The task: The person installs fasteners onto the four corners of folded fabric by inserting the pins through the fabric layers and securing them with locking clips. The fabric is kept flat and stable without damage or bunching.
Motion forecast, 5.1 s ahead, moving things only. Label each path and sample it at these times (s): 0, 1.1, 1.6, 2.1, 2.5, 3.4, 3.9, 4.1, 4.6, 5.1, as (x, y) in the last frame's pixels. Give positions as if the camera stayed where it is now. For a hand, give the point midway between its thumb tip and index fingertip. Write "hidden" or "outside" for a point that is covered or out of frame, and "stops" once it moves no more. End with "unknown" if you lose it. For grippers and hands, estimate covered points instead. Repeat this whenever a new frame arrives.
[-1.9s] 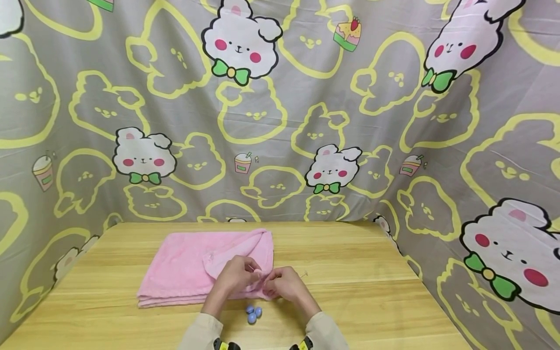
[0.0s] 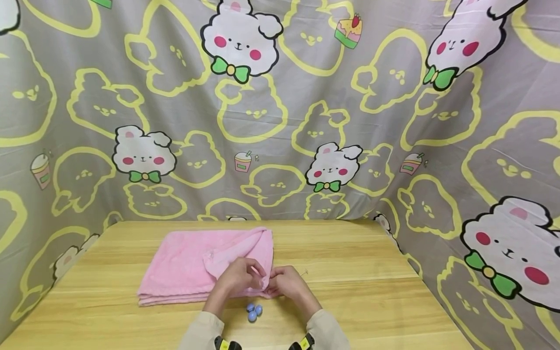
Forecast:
blue locking clip: (250, 307) (250, 307) (250, 307) (250, 307) (249, 308) (252, 286) (254, 276) stops
left hand: (260, 285) (259, 286) (249, 291) (250, 303) (250, 304) (245, 286) (253, 280) stops

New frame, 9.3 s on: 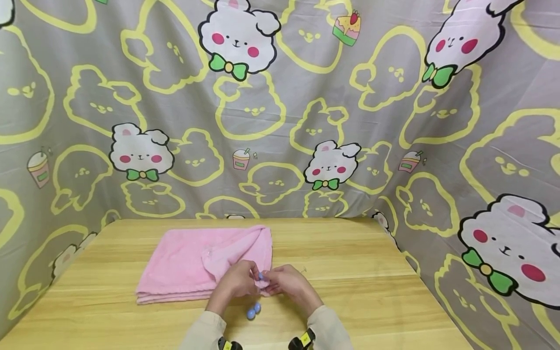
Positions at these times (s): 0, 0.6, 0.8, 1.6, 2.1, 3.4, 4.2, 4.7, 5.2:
left hand: (255, 290) (252, 271) (244, 259) (207, 264) (208, 264) (257, 292) (260, 280) (257, 274) (255, 272)
right hand: (260, 281) (262, 278) (262, 280) (262, 281) (262, 281) (266, 276) (266, 274) (268, 266) (290, 260)

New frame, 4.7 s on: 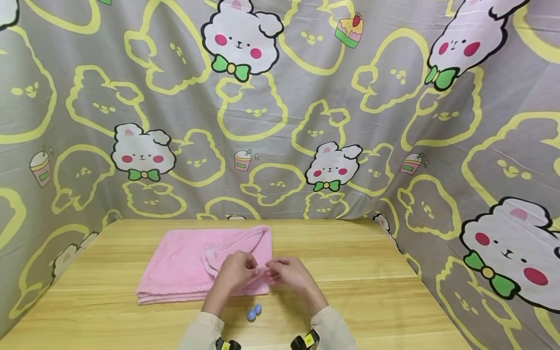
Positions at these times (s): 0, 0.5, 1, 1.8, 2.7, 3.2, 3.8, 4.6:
small fastener pin: hidden hidden hidden hidden (290, 272) (271, 282) hidden hidden
right hand: (269, 268) (290, 261) (301, 268) (306, 279) (289, 278) (269, 287) (263, 286) (263, 287)

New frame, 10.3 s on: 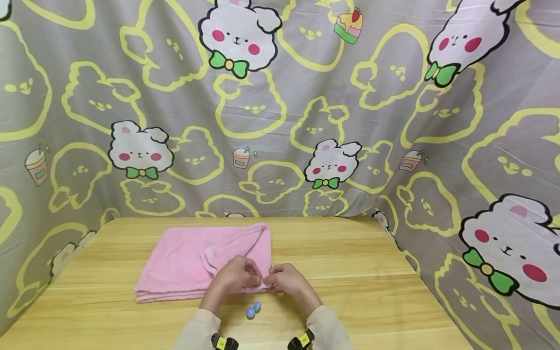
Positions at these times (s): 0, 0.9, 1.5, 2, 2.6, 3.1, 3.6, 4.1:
blue locking clip: (250, 313) (252, 314) (253, 293) (254, 277) (256, 271) stops
left hand: (258, 284) (251, 314) (249, 310) (253, 281) (255, 276) stops

